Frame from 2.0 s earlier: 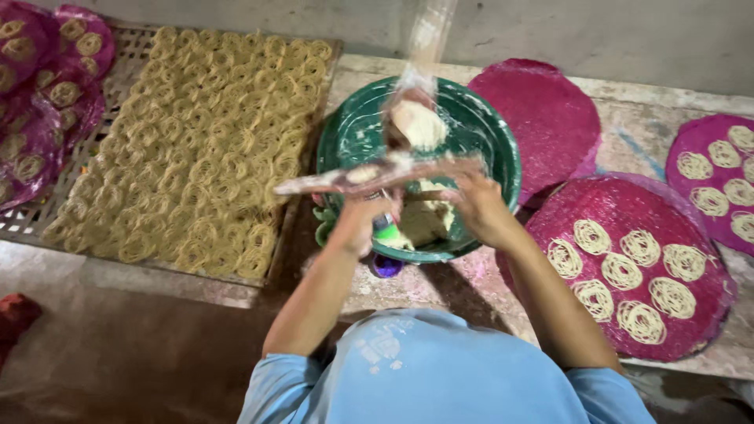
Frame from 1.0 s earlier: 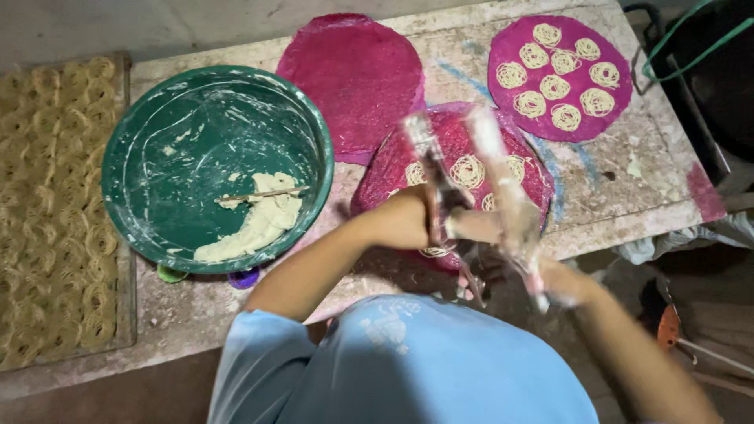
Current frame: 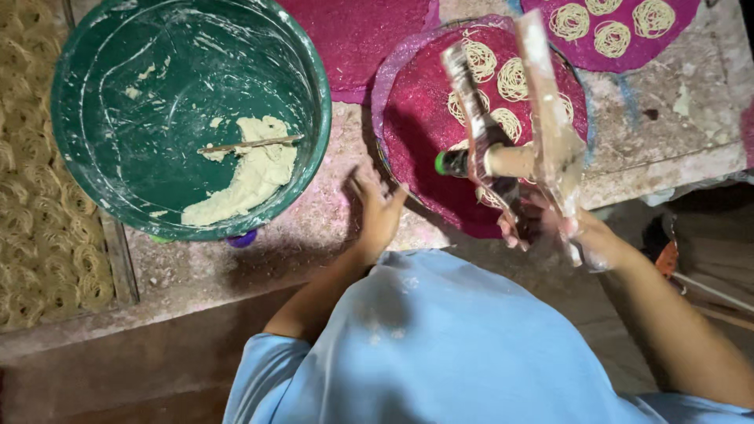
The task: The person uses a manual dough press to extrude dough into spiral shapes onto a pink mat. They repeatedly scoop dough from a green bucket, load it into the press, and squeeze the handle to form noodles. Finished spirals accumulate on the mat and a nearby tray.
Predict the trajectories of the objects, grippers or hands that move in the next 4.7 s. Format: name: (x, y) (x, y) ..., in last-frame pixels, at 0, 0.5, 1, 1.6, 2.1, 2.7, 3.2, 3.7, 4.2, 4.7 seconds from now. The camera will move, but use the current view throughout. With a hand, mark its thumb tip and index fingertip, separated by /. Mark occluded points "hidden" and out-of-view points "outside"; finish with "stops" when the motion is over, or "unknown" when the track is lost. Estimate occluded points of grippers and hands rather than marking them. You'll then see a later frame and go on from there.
wooden dough press: (518, 159) (488, 152) (473, 129) (465, 109) (470, 94) (472, 79) (458, 68) (466, 60) (487, 46) (473, 40)
left hand: (406, 180)/(369, 149) (383, 89)/(418, 51) (360, 64)/(382, 56) (356, 36)/(380, 26) (389, 153)/(392, 125) (356, 1)/(386, 8) outside/(372, 1) outside (401, 125)/(406, 91) outside
right hand: (572, 225)/(503, 200) (565, 179)/(523, 212) (532, 149)/(518, 192) (520, 135)/(512, 168) (516, 126)/(499, 153) (522, 96)/(512, 142) (502, 85)/(503, 132) (510, 78)/(511, 121) (530, 71)/(521, 111) (519, 47)/(522, 97)

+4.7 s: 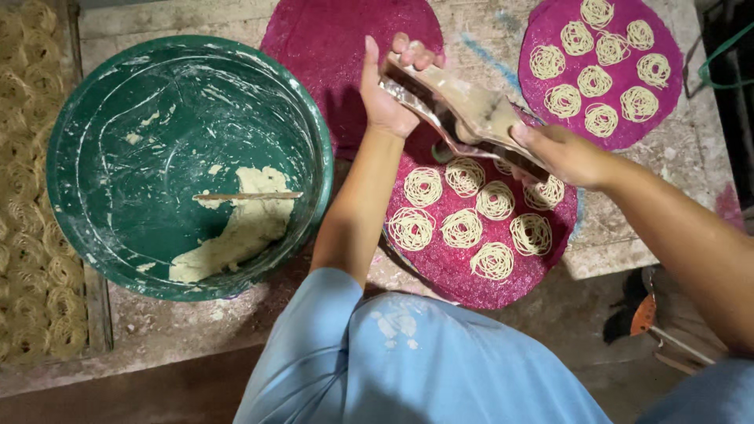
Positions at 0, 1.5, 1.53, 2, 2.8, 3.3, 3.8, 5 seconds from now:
wooden dough press: (474, 118) (488, 78) (487, 73) (582, 119) (660, 204) (648, 234) (470, 89) (341, 93)
dark pink round mat: (481, 206) (481, 206) (481, 206) (481, 206) (477, 201) (467, 190) (476, 227) (480, 224)
round woven bamboo tray: hidden hidden hidden (464, 199) (462, 196) (452, 186) (468, 219) (476, 221)
left hand: (364, 35)/(395, 55) (402, 99)/(405, 100) (401, 102)/(403, 101) (431, 118)/(434, 111) (396, 115)/(398, 116) (363, 145)/(367, 140) (377, 212)/(377, 193) (386, 181)/(386, 165)
right hand: (516, 128)/(517, 169) (519, 104)/(510, 132) (523, 103)/(512, 133) (604, 161)/(555, 156) (664, 259)/(609, 218) (631, 277)/(600, 236) (467, 141)/(483, 117) (451, 121)/(456, 115)

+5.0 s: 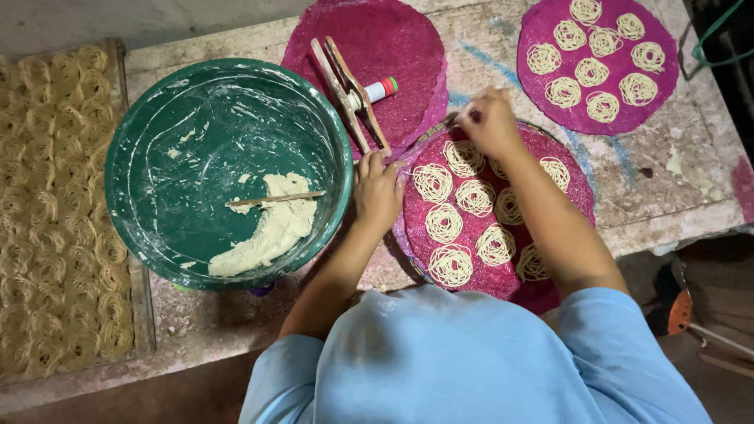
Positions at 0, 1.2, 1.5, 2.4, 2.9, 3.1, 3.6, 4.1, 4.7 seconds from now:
dark pink round mat: (495, 212) (493, 209) (493, 209) (471, 201) (474, 200) (473, 199) (472, 201) (468, 201) (551, 194)
left hand: (401, 180)/(400, 165) (221, 229)/(221, 217) (344, 232)/(348, 218) (367, 180)/(360, 172) (368, 182)/(363, 174) (368, 182)/(362, 174) (368, 181)/(362, 175) (369, 179)/(364, 172) (455, 148)/(451, 140)
right hand: (458, 121)/(462, 115) (315, 218)/(313, 197) (486, 163)/(492, 146) (559, 201)/(561, 185) (565, 180)/(552, 175) (553, 181)/(546, 179) (557, 177)/(554, 166) (543, 181)/(548, 173) (636, 168)/(644, 159)

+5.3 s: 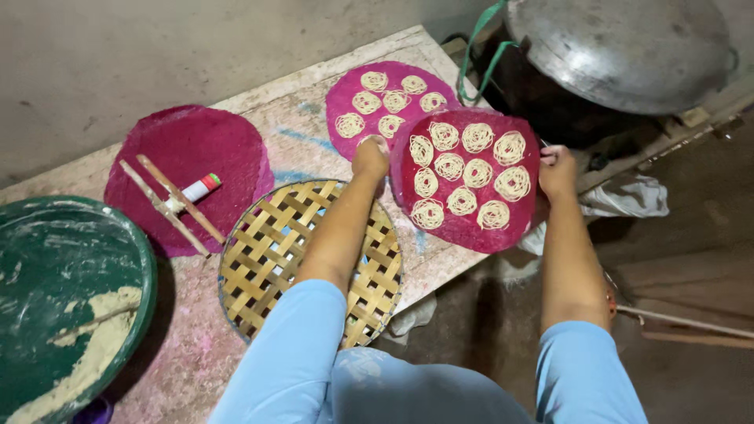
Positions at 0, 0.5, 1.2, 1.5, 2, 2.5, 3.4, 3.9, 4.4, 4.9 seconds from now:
wooden dough press: (177, 203) (177, 203) (179, 152) (347, 156) (482, 246) (476, 245) (279, 276) (263, 275) (263, 263) (274, 251)
dark pink round mat: (468, 179) (449, 182) stops
dark pink round mat: (188, 177) (188, 177) (188, 177) (188, 174) (175, 166) (294, 243) (246, 282) stops
left hand: (392, 144)/(388, 138) (247, 291)/(235, 280) (227, 285)/(231, 273) (257, 187)/(246, 175) (210, 170)/(215, 182) (325, 304)/(329, 299) (173, 250)/(204, 257) (171, 247)/(202, 257) (170, 237)/(196, 245) (256, 270)/(273, 260)
right hand: (530, 144)/(540, 136) (329, 166)/(324, 149) (197, 172)/(205, 166) (358, 226)/(357, 213) (469, 311)/(469, 278) (463, 316)/(457, 286) (338, 273)/(371, 306) (305, 274)/(340, 292) (314, 262)/(338, 265) (316, 258)/(325, 263)

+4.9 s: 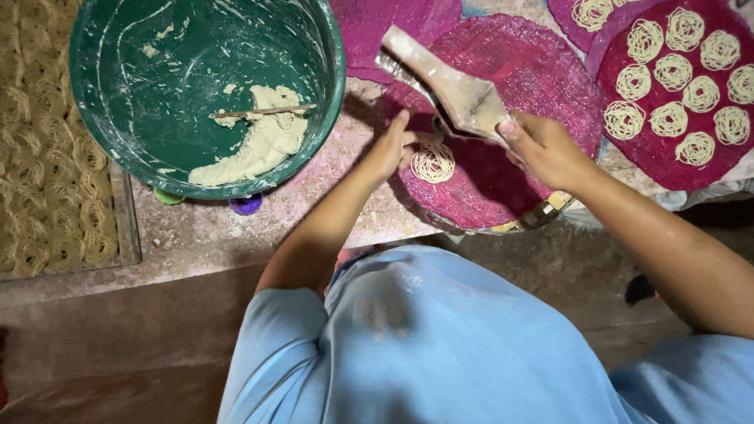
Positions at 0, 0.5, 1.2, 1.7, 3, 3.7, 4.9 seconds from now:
wooden dough press: (462, 101) (499, 86) (490, 90) (438, 83) (462, 44) (318, 232) (172, 137)
left hand: (399, 118)/(410, 114) (410, 154)/(416, 137) (403, 135)/(410, 124) (338, 9)/(360, 38) (408, 67)/(428, 93) (346, 217)/(371, 194) (195, 133)/(166, 108)
right hand: (505, 125)/(497, 135) (541, 116)/(525, 136) (536, 116)/(520, 140) (483, 90)/(491, 121) (506, 56)/(510, 85) (379, 229)/(376, 142) (336, 109)/(339, 108)

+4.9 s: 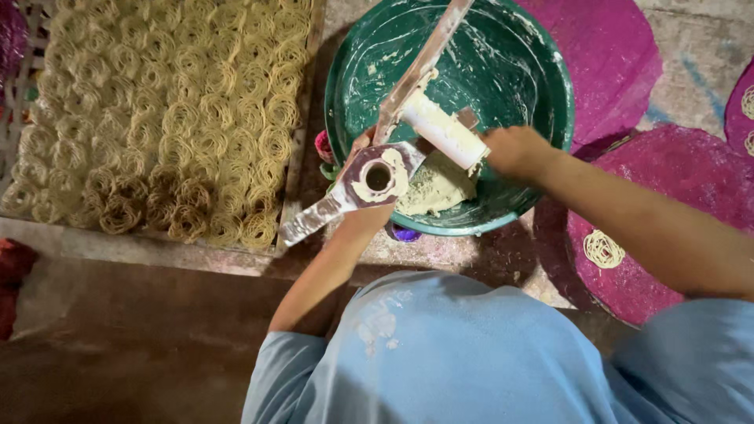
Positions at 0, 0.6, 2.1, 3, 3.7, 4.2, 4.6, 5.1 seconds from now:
wooden dough press: (386, 159) (395, 158) (394, 116) (430, 127) (376, 94) (397, 80) (342, 43) (576, 226)
thin wooden spatula: hidden (452, 207) (459, 143) (443, 157) (496, 123) (466, 101) (441, 156) hidden
left hand: (408, 161)/(395, 133) (423, 160)/(396, 119) (397, 145)/(395, 120) (433, 153)/(445, 131) (396, 119)/(387, 87) (415, 105)/(383, 29) (366, 84)/(359, 66) (527, 250)/(535, 204)
right hand: (491, 159)/(489, 157) (475, 212)/(464, 204) (548, 145)/(519, 137) (487, 165)/(466, 150) (536, 148)/(540, 137) (484, 135)/(474, 124) (475, 174)/(467, 160) outside/(711, 156)

